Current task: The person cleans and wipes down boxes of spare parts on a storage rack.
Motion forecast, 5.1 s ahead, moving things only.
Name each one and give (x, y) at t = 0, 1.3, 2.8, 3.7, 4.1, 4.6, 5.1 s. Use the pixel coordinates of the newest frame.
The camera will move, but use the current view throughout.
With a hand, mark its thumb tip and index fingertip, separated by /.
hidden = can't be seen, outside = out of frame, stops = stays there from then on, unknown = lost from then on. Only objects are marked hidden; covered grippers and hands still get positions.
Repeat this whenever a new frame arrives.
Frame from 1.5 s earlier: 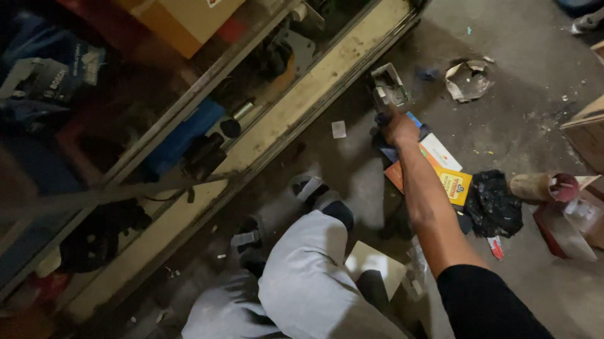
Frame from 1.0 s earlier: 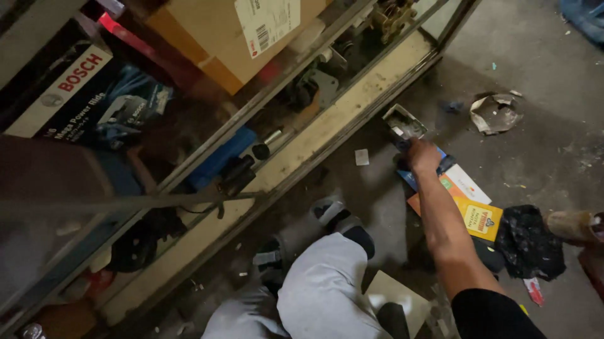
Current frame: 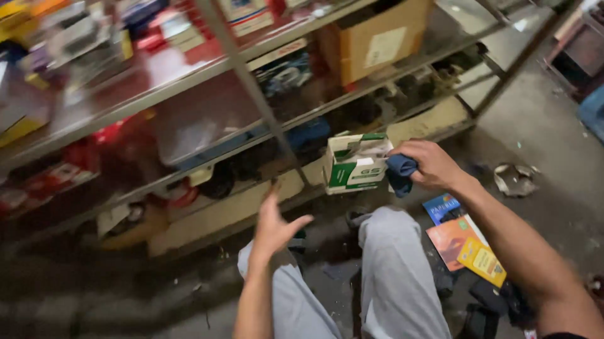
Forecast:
green and white GS cardboard box: (358, 164) (312, 189) (282, 175) (274, 171) (272, 170) (273, 172) (275, 166)
blue cloth: (401, 173) (327, 170) (317, 149) (298, 177) (300, 175) (303, 184) (298, 195)
left hand: (307, 220)/(277, 190) (312, 212)/(293, 185) (291, 193)/(263, 186) (285, 189)/(252, 183) stops
right hand: (409, 174)/(392, 160) (339, 173)/(318, 162) (313, 152)/(306, 131) (306, 177)/(288, 164) (311, 176)/(290, 162) (317, 182)/(295, 169) (295, 195)/(284, 183)

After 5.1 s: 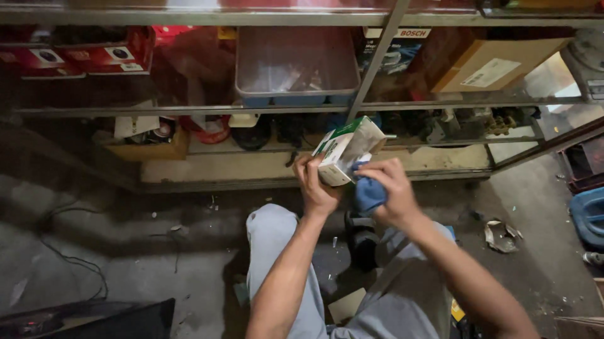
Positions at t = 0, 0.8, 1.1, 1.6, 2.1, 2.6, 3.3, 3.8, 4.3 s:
green and white GS cardboard box: (347, 151) (330, 150) (341, 153) (347, 169) (344, 158) (339, 168) (331, 180) (333, 198) (332, 198)
blue cloth: (369, 190) (363, 179) (365, 184) (366, 132) (386, 123) (374, 163) (337, 194) (366, 159) (359, 169)
left hand: (343, 175)/(321, 154) (331, 174)/(308, 155) (338, 179)/(316, 158) (353, 185)/(329, 162) (349, 180)/(320, 160) (339, 184)/(327, 164) (313, 181)/(323, 153) (317, 191)/(332, 178) (324, 192)/(328, 164)
right hand: (365, 189)/(360, 172) (358, 181)/(354, 160) (361, 181)/(353, 163) (375, 137)/(370, 111) (390, 116)/(389, 102) (370, 152)/(373, 140) (341, 202)/(342, 174) (359, 169)/(360, 153) (349, 179)/(354, 161)

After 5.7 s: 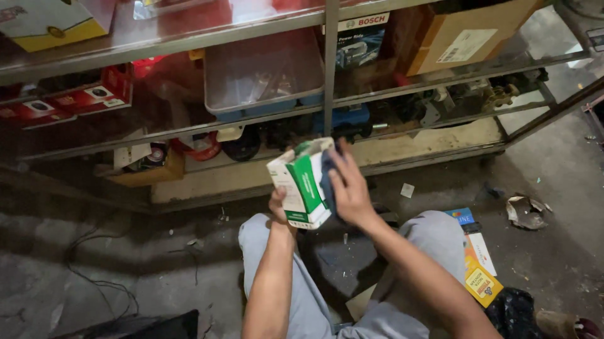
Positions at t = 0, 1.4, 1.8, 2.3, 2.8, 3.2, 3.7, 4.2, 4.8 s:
green and white GS cardboard box: (303, 185) (310, 194) (313, 192) (292, 173) (299, 175) (299, 174) (304, 179) (328, 193) (330, 193)
blue cloth: (328, 177) (343, 173) (348, 174) (319, 191) (316, 191) (334, 177) (335, 180) (344, 178) (352, 177)
left hand: (281, 189)/(296, 165) (282, 193)/(298, 160) (291, 196)/(311, 175) (269, 184)/(274, 151) (275, 182)/(283, 151) (275, 182)/(283, 155) (286, 183)/(292, 152) (322, 192)/(320, 160) (323, 196)/(325, 158)
right hand: (329, 176)/(325, 155) (343, 168)/(347, 146) (353, 163)/(355, 148) (319, 207)/(315, 188) (318, 201)/(313, 186) (331, 177)/(332, 162) (328, 180)/(327, 162) (338, 177)/(344, 153) (350, 174)/(350, 161)

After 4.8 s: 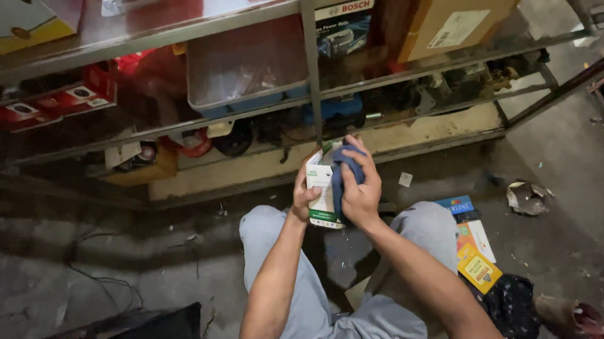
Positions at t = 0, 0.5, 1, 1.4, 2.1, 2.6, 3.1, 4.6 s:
green and white GS cardboard box: (325, 186) (324, 189) (310, 187) (317, 192) (303, 177) (300, 178) (289, 171) (285, 178)
blue cloth: (345, 169) (354, 164) (328, 187) (352, 163) (342, 165) (339, 168) (327, 176) (325, 176)
left hand: (316, 189)/(319, 151) (311, 191)/(319, 154) (289, 190)/(310, 166) (291, 192)/(313, 152) (276, 182)/(292, 153) (260, 179)/(276, 149) (266, 180)/(271, 141) (262, 189)/(271, 148)
right hand: (343, 166)/(343, 153) (344, 171)/(345, 159) (332, 192)/(326, 183) (352, 157)/(360, 143) (341, 164)/(353, 144) (336, 165)/(345, 140) (324, 183)/(325, 156) (326, 163)/(331, 143)

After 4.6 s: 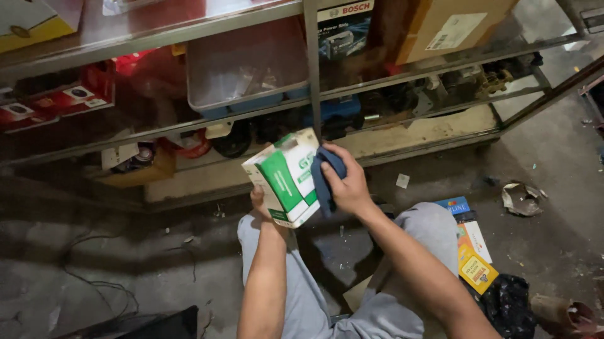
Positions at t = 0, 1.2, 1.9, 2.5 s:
green and white GS cardboard box: (286, 178) (318, 167) (338, 184) (304, 164)
blue cloth: (326, 176) (357, 169) (392, 155) (351, 173)
left hand: (263, 189)/(272, 148) (305, 167)/(309, 167) (323, 179)/(323, 177) (280, 164)/(286, 156)
right hand: (327, 163)/(332, 144) (360, 160)/(365, 138) (389, 145)/(396, 137) (350, 166)/(355, 152)

